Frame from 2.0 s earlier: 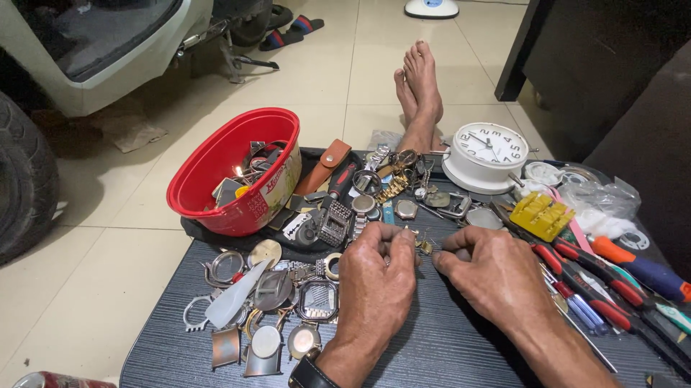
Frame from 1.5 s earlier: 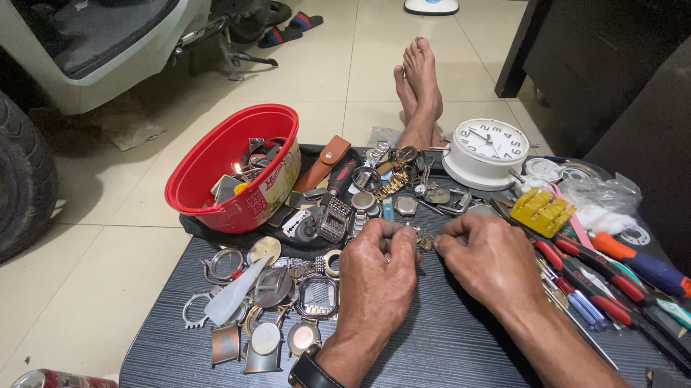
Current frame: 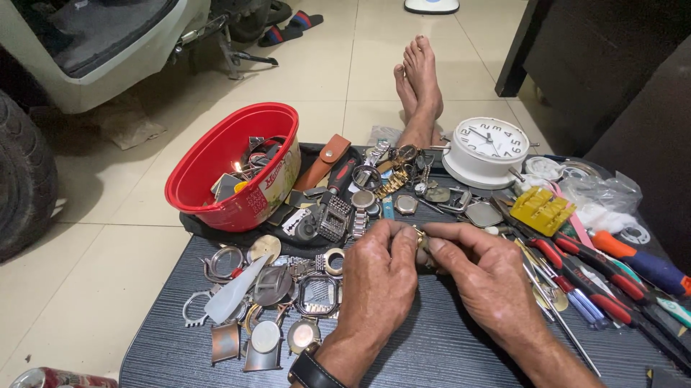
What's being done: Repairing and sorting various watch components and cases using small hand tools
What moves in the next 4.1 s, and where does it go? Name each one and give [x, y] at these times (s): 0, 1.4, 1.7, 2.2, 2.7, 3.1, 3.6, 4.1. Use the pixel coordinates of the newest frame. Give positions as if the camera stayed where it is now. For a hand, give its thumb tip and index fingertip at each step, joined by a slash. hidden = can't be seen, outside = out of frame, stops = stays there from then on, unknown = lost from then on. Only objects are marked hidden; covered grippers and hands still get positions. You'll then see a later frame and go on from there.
gold watch with link bracelet: [419, 235] [421, 239] [422, 240] [428, 253] [441, 262] [440, 269] stops
small watchmaker's hammer: [545, 300] [545, 300] [545, 300] [545, 300] [545, 300] [545, 300] [518, 261] [509, 278]
left hand: [409, 235]/[414, 244] [410, 235]/[412, 247] [411, 235]/[418, 255] [429, 265]/[444, 244] [440, 269]/[434, 270] [444, 276]/[441, 272] stops
right hand: [435, 247]/[423, 233] [436, 255]/[434, 230] [432, 256]/[431, 234] [450, 256]/[440, 248] [510, 256]/[529, 265] [528, 290]/[550, 289] [537, 290]/[548, 295] [524, 307]/[536, 303]

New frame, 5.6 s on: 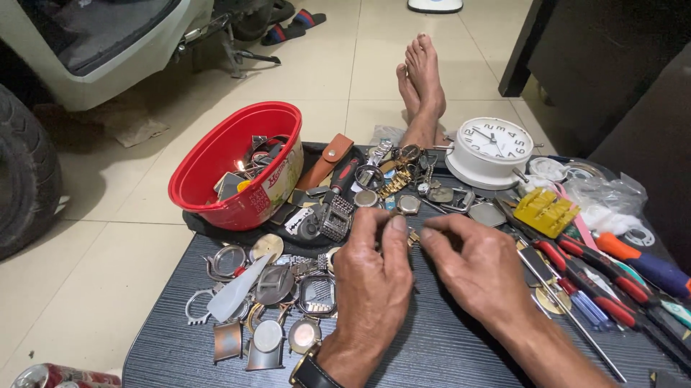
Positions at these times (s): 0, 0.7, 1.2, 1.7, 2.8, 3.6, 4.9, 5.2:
gold watch with link bracelet: [397, 219] [410, 226] [406, 224] [396, 230] [421, 244] [429, 231] [432, 239] [432, 240]
left hand: [399, 225]/[399, 226] [409, 235]/[405, 206] [410, 243]/[402, 201] [389, 213]/[373, 183] [420, 227]/[415, 240] [425, 243]/[431, 251] [428, 245]/[432, 254] [428, 249]/[434, 256]
right hand: [428, 238]/[429, 226] [415, 249]/[418, 251] [418, 253]/[423, 256] [435, 238]/[439, 242] [453, 238]/[444, 240] [458, 226]/[454, 221] [447, 242]/[438, 229] [446, 244]/[436, 233]

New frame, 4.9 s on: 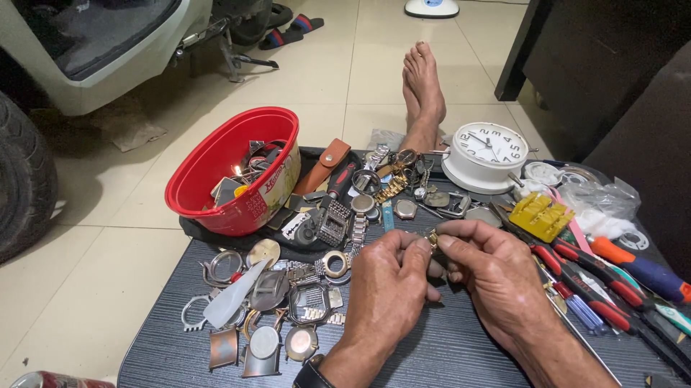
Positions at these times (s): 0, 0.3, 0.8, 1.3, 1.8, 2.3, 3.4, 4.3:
gold watch with link bracelet: [432, 241] [431, 243] [429, 249] [429, 248] [402, 229] [404, 228] [410, 230] [417, 234]
left hand: [427, 247]/[432, 257] [428, 252]/[434, 259] [420, 251]/[433, 260] [428, 250]/[431, 261] [395, 231]/[401, 237] [401, 231]/[405, 234] [406, 234]/[412, 239] [410, 235]/[418, 242]
right hand: [446, 245]/[438, 232] [445, 247]/[436, 236] [443, 248]/[433, 239] [446, 254]/[429, 247] [448, 258]/[444, 247] [434, 235]/[434, 227] [445, 244]/[449, 227] [435, 247]/[436, 235]

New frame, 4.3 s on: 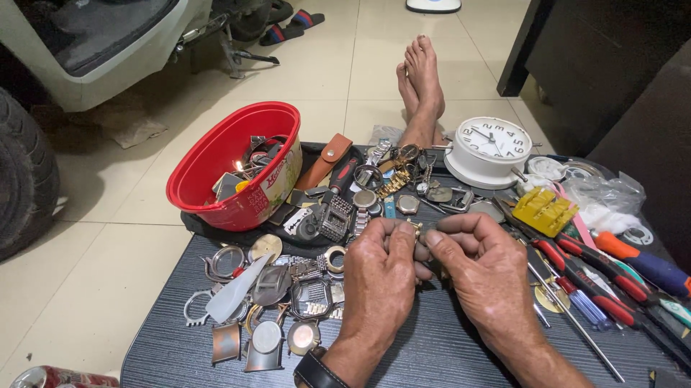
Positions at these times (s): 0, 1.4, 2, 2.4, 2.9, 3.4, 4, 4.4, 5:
gold watch with link bracelet: [417, 230] [426, 243] [439, 264] stops
small watchmaker's hammer: [554, 297] [554, 297] [554, 297] [554, 297] [522, 263] [505, 269] [497, 275] stops
left hand: [410, 230]/[418, 237] [417, 240]/[426, 252] [440, 270]/[433, 275] [446, 272]/[445, 271] [441, 274]/[434, 271] stops
right hand: [435, 243]/[436, 231] [440, 249]/[431, 239] [516, 247]/[533, 261] [541, 277]/[559, 304] [538, 280]/[561, 294] [518, 297]/[526, 281] [511, 298]/[510, 290] stops

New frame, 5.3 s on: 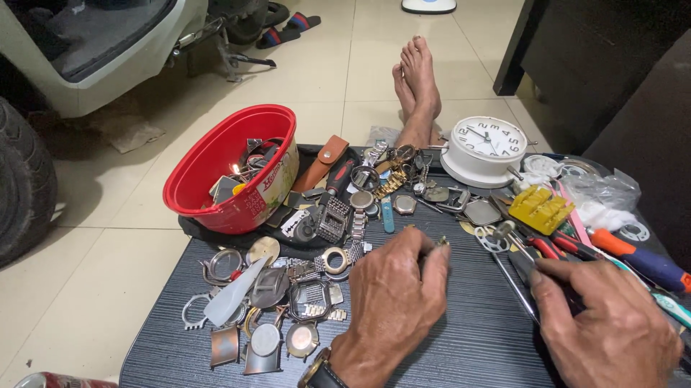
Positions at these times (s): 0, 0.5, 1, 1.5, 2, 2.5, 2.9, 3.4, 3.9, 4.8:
gold watch with link bracelet: [441, 244] [443, 253] [434, 257] [434, 237] [397, 229] [390, 221] [405, 231] [419, 239] [429, 245] [408, 227]
small watchmaker's hammer: [528, 257] [555, 303] stops
gold bracelet link: [409, 226] [409, 226] [409, 226] [409, 226] [409, 226] [409, 226] [409, 226] [409, 226] [409, 226] [425, 223]
left hand: [440, 250]/[431, 263] [447, 257]/[428, 274] [444, 262]/[434, 244] [427, 247]/[432, 243] [367, 209]/[376, 206] [357, 203]/[367, 200] [372, 210]/[385, 206] [405, 229]/[399, 225] [426, 256]/[427, 281] [405, 233]/[417, 245]
right hand: [546, 282]/[549, 269] [484, 261]/[474, 259] [457, 253]/[456, 228] [460, 237]/[455, 226] [435, 265]/[422, 238] [451, 259]/[444, 226] [431, 268]/[415, 240] [470, 231]/[461, 216] [441, 240]/[437, 231] [429, 228]/[428, 214]

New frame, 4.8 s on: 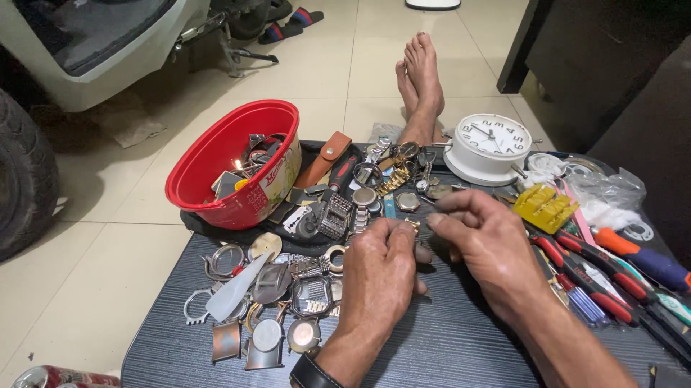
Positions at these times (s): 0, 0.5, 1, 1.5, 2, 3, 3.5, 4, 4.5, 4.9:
gold watch with link bracelet: [411, 224] [428, 232] [429, 233] [431, 238] [431, 234] [429, 234] [405, 223] stops
left hand: [408, 230]/[420, 242] [420, 239]/[428, 251] [426, 242]/[433, 260] [421, 246]/[430, 261] [425, 246]/[431, 258] [424, 244]/[429, 245] [403, 231]/[406, 233] [403, 230]/[406, 234] [406, 232]/[410, 236] [404, 233]/[412, 235]
right hand: [433, 225]/[432, 211] [443, 232]/[434, 215] [444, 239]/[438, 229] [447, 242]/[437, 229] [445, 243]/[436, 230] [464, 242]/[443, 225] [449, 256]/[449, 250] [443, 256]/[442, 244] [429, 236]/[437, 234] [436, 233]/[443, 236]

